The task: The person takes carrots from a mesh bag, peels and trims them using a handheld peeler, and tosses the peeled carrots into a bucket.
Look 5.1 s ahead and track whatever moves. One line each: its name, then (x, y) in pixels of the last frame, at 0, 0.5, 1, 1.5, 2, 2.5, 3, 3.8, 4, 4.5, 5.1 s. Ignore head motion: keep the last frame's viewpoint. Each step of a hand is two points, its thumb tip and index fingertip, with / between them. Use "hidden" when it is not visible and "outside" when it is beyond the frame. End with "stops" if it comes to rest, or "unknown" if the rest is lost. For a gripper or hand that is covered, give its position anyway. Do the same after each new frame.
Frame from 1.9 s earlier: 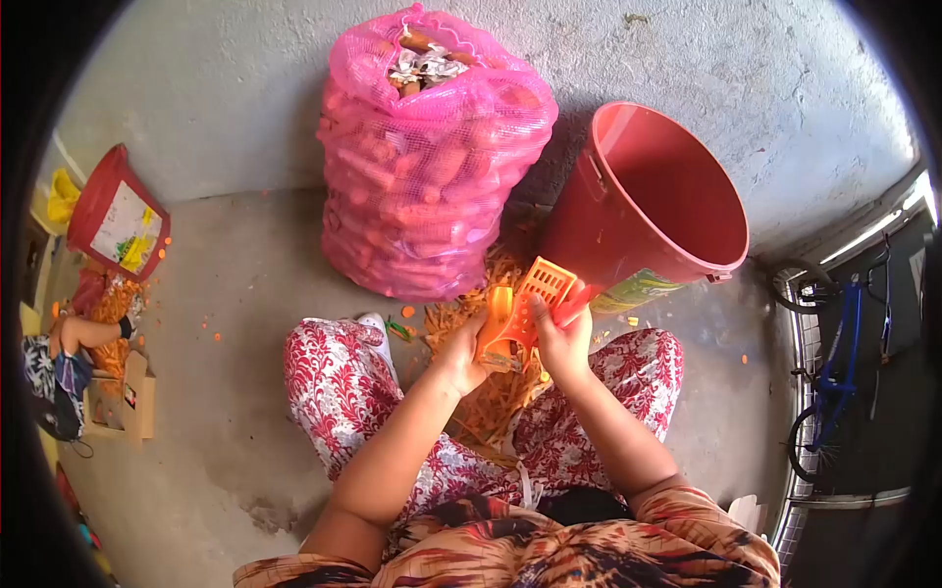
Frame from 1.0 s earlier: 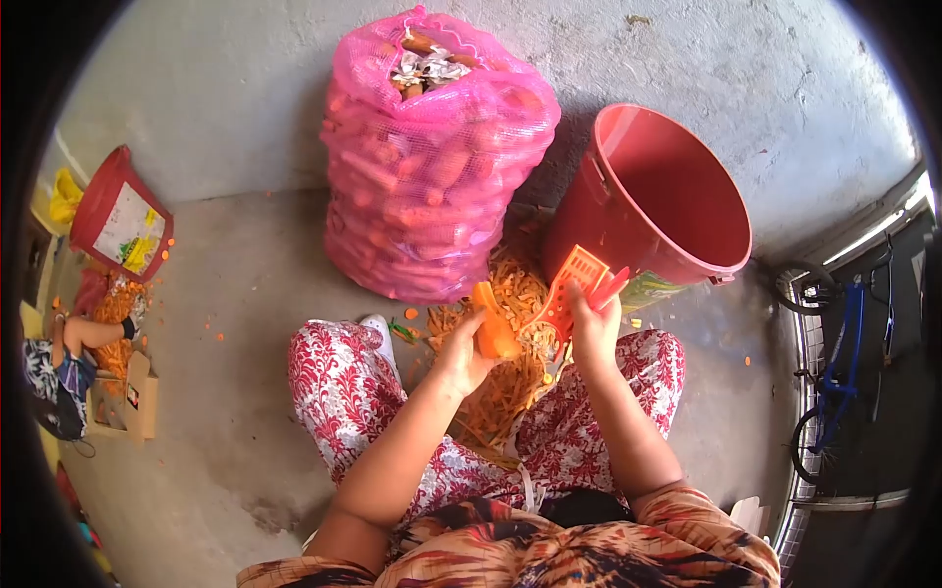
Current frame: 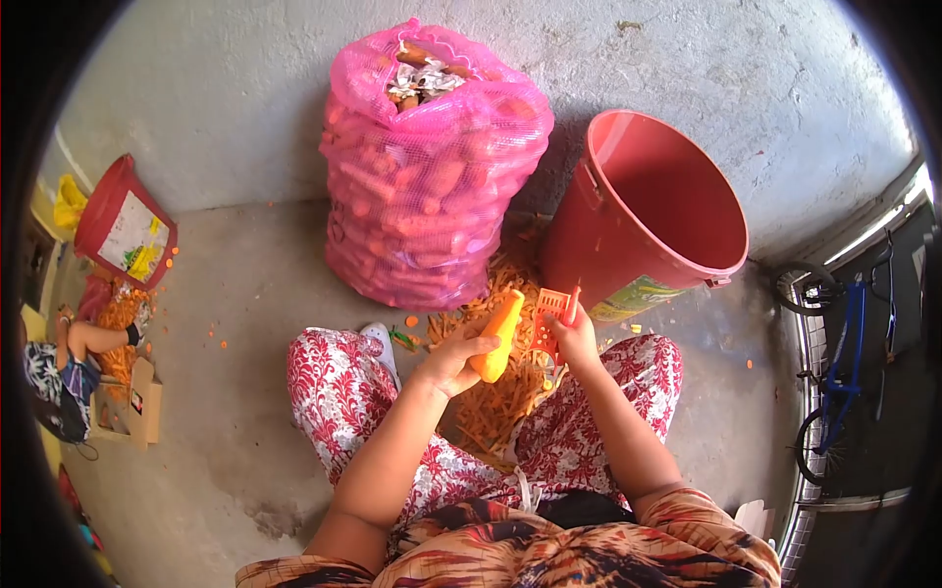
carrot: (499, 335) (481, 320) (485, 321) (492, 329) (513, 352) (478, 315) (511, 328) (508, 347) (488, 320) (475, 316) (472, 313)
orange plastic peeler: (548, 323) (526, 369) (527, 369) (528, 374) (525, 389) (521, 370) (526, 365) (520, 326) (522, 346) (515, 369) (515, 374)
red-handled knife: (571, 306) (527, 341) (526, 340) (525, 339) (527, 335) (530, 332) (544, 314) (540, 316) (535, 319) (513, 340) (510, 344)
left hand: (495, 344)/(512, 319) (493, 333)/(479, 311) (495, 334)/(482, 311) (501, 347)/(494, 322) (527, 372)/(526, 342) (473, 301)/(473, 298) (503, 333)/(497, 318) (509, 367)/(495, 338) (498, 337)/(479, 312) (480, 330)/(470, 308) (477, 324)/(467, 304)
right hand: (546, 315)/(551, 304) (520, 366)/(520, 354) (522, 364)/(524, 354) (523, 365)/(524, 354) (513, 361)/(515, 353) (515, 351)/(508, 350) (523, 332)/(515, 329) (523, 326)/(523, 315) (526, 337)/(528, 327) (509, 363)/(509, 354) (509, 366)/(509, 357)

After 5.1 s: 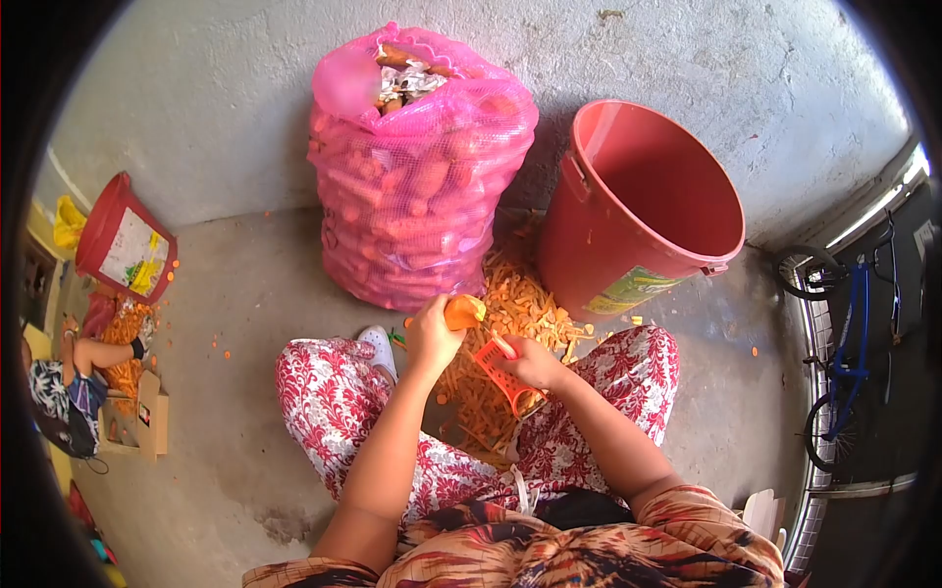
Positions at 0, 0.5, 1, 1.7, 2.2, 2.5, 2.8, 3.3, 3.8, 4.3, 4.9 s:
carrot: (458, 313) (466, 319) (467, 325) (470, 334) (469, 337) (472, 341) (490, 368) (500, 358) (648, 170) hidden hidden
orange plastic peeler: (505, 373) (506, 378) (500, 380) (498, 382) (500, 383) (503, 385) (508, 390) (522, 401) (522, 405) (512, 405) (507, 401)
red-handled knife: (499, 343) (500, 347) (498, 348) (496, 352) (497, 353) (498, 352) (495, 344) (494, 361) (493, 375) (481, 377) (470, 377)
left hand: (463, 324)/(453, 304) (469, 333)/(466, 308) (462, 338)/(460, 315) (461, 348)/(460, 327) (465, 354)/(464, 331) (468, 369)/(466, 359) (480, 384)/(484, 364) (502, 381)/(500, 352) (643, 199)/(638, 137) (479, 118)/(478, 118) (380, 130)/(369, 138)
right hand: (498, 365)/(499, 356) (500, 367)/(504, 358) (499, 366)/(502, 358) (498, 368)/(501, 361) (499, 367)/(501, 358) (496, 366)/(499, 356) (500, 361)/(503, 356) (507, 383)/(510, 379) (511, 391)/(511, 392) (502, 386)/(501, 383) (489, 386)/(491, 381)

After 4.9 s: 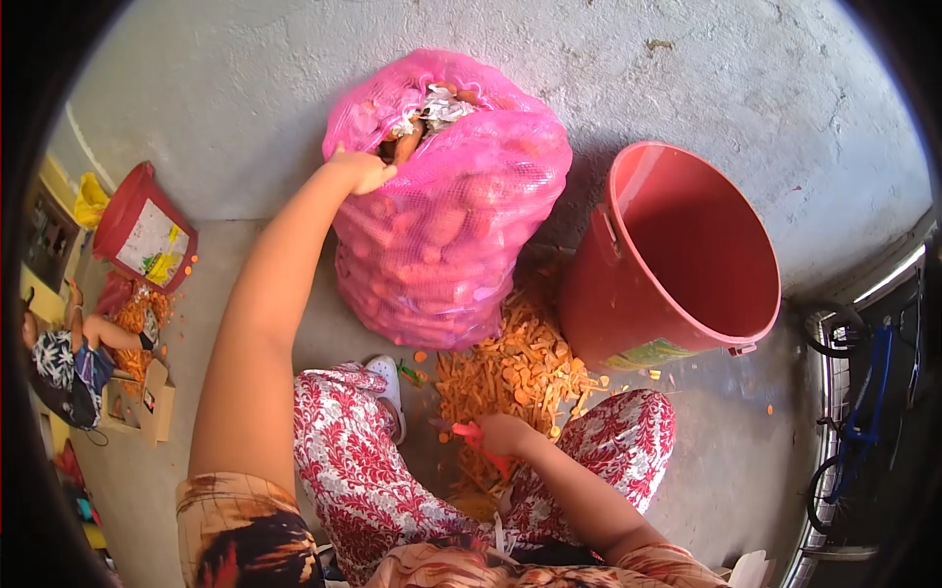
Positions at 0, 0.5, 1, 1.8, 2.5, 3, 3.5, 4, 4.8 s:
carrot: (406, 143) (406, 143) (411, 149) (429, 396) (479, 461) (450, 438) (460, 442) (464, 441) (474, 448)
orange plastic peeler: (495, 456) (496, 457) (501, 457) (513, 424) (538, 459) (506, 499) (504, 467) (518, 485) (534, 421)
red-handled knife: (461, 428) (463, 430) (469, 430) (517, 395) (596, 429) (482, 476) (488, 475) (499, 466) (577, 389)
left hand: (392, 168)/(381, 173) (388, 170)/(377, 168) (402, 170)/(391, 169) (398, 350)/(422, 352) (462, 416)/(496, 428) (431, 397)/(465, 408) (451, 402)/(476, 415) (452, 402)/(480, 411) (470, 420)/(496, 427)
right hand: (478, 440)/(482, 433) (479, 440)/(484, 432) (484, 440)/(489, 429) (515, 411)/(514, 401) (537, 445)/(547, 422) (497, 492)/(509, 472) (520, 481)/(523, 463) (516, 478)/(523, 459) (545, 403)/(546, 394)

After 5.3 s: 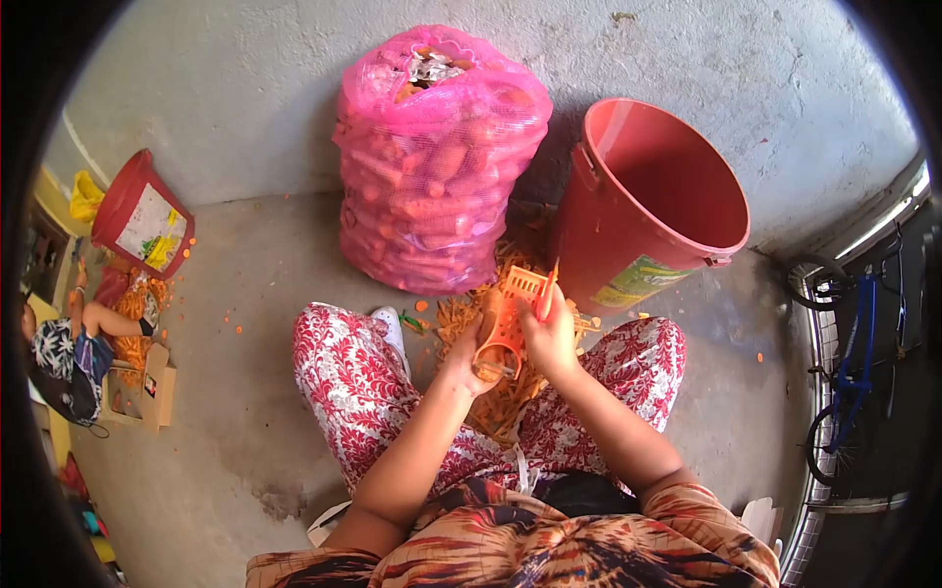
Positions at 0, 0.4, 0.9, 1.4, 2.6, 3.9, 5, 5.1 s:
carrot: (490, 338) (504, 360) (496, 345) (511, 344) (499, 341) (499, 338) (498, 331) (498, 330)
orange plastic peeler: (509, 319) (524, 298) (513, 320) (591, 247) (517, 325) stops
red-handled knife: (548, 291) (557, 283) (558, 294) (633, 237) (558, 301) stops
left hand: (487, 313)/(504, 315) (499, 324)/(521, 329) (493, 306)/(517, 308) (498, 319)/(529, 334) (492, 313)/(515, 311) (499, 313)/(523, 310) (490, 315)/(513, 313) (488, 311)/(514, 310)
right hand: (519, 300)/(532, 297) (537, 286)/(549, 283) (524, 301)/(536, 291) (602, 236)/(612, 231) (523, 307)/(528, 294) (522, 310)/(528, 299) stops

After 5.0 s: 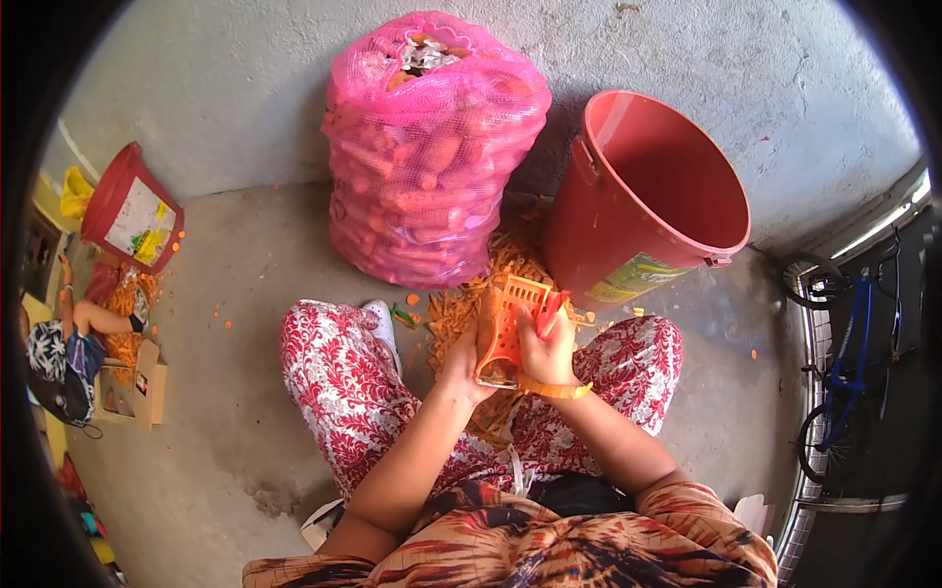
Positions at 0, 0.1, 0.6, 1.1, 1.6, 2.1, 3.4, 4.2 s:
orange plastic peeler: (511, 329) (510, 329) (598, 262) (514, 324) (516, 327) (547, 299) (513, 330) (518, 317)
red-handled knife: (553, 307) (550, 307) (655, 253) (556, 308) (555, 311) (596, 285) (555, 312) (562, 308)
left hand: (481, 316)/(506, 314) (480, 312)/(507, 312) (487, 324)/(513, 340) (475, 313)/(509, 313) (482, 315)/(516, 320) (484, 311)/(513, 316) (482, 322)/(507, 327) (473, 317)/(512, 326)
right hand: (518, 311)/(525, 304) (519, 311)/(525, 304) (613, 246)/(617, 243) (522, 305)/(520, 299) (530, 307)/(536, 300) (557, 282)/(562, 269) (521, 313)/(527, 301) (528, 304)/(536, 294)

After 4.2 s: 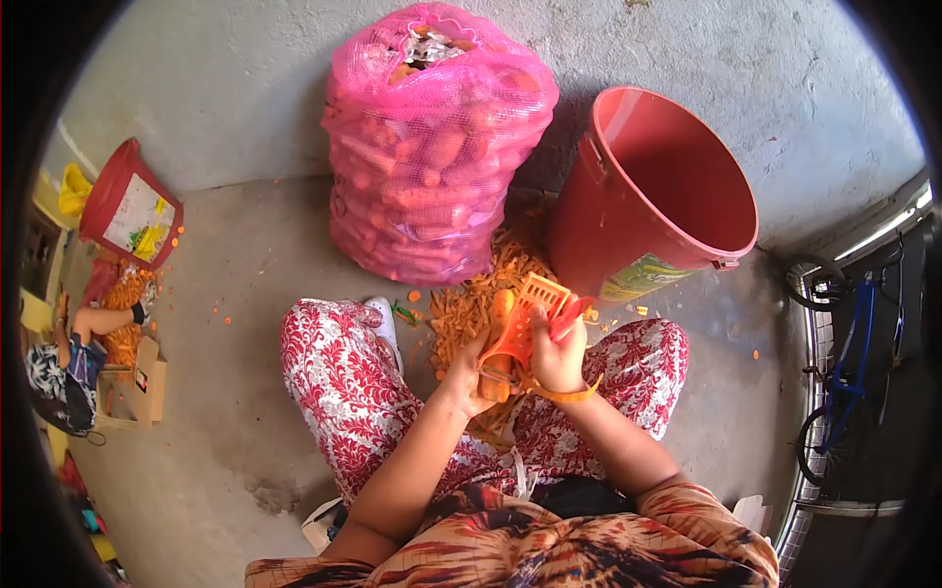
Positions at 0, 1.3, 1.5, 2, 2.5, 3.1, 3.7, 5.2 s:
carrot: (497, 345) (519, 356) (505, 343) (485, 341) (493, 361) (503, 355) stops
orange plastic peeler: (524, 323) (580, 253) (577, 240) (553, 271) (519, 298) (554, 264) (549, 279) (638, 241)
red-handled knife: (570, 315) (621, 248) (592, 232) (572, 238) (556, 271) (591, 249) (589, 265) (679, 250)
left hand: (477, 322)/(517, 331) (489, 337)/(527, 342) (507, 343)/(504, 334) (506, 349)/(497, 339) (513, 374)/(506, 358) (521, 375)/(513, 359) (522, 377)/(515, 362) (517, 364)/(518, 354)
right hand: (535, 310)/(543, 299) (591, 244)/(598, 252) (589, 228)/(597, 229) (559, 259)/(570, 255) (520, 285)/(531, 266) (557, 258)/(571, 245) (552, 270)/(565, 256) (644, 233)/(661, 227)

